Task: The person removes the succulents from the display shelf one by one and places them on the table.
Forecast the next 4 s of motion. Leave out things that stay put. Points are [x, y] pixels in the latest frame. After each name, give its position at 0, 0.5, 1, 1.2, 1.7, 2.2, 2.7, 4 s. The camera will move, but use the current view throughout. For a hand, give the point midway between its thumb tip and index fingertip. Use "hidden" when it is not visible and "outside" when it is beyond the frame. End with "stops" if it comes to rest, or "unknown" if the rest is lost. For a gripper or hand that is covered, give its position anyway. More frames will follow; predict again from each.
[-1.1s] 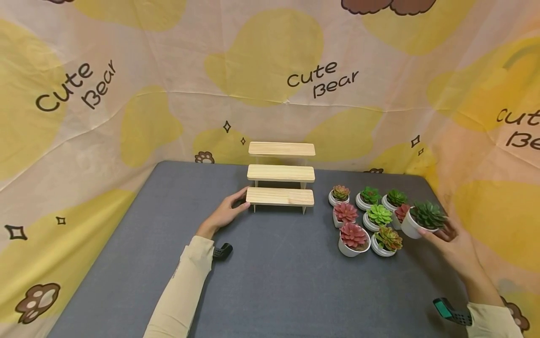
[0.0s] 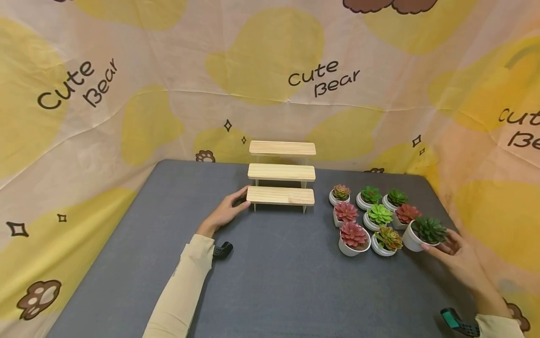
right hand: [426, 237] [421, 243] [420, 244] [420, 243] [420, 244] [420, 243] [421, 242] [440, 220]

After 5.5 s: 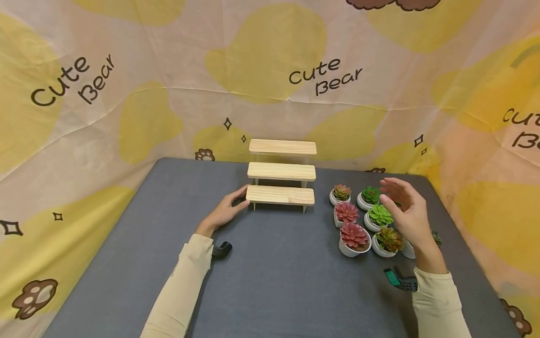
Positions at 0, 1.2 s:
right hand: [381, 188] [331, 178]

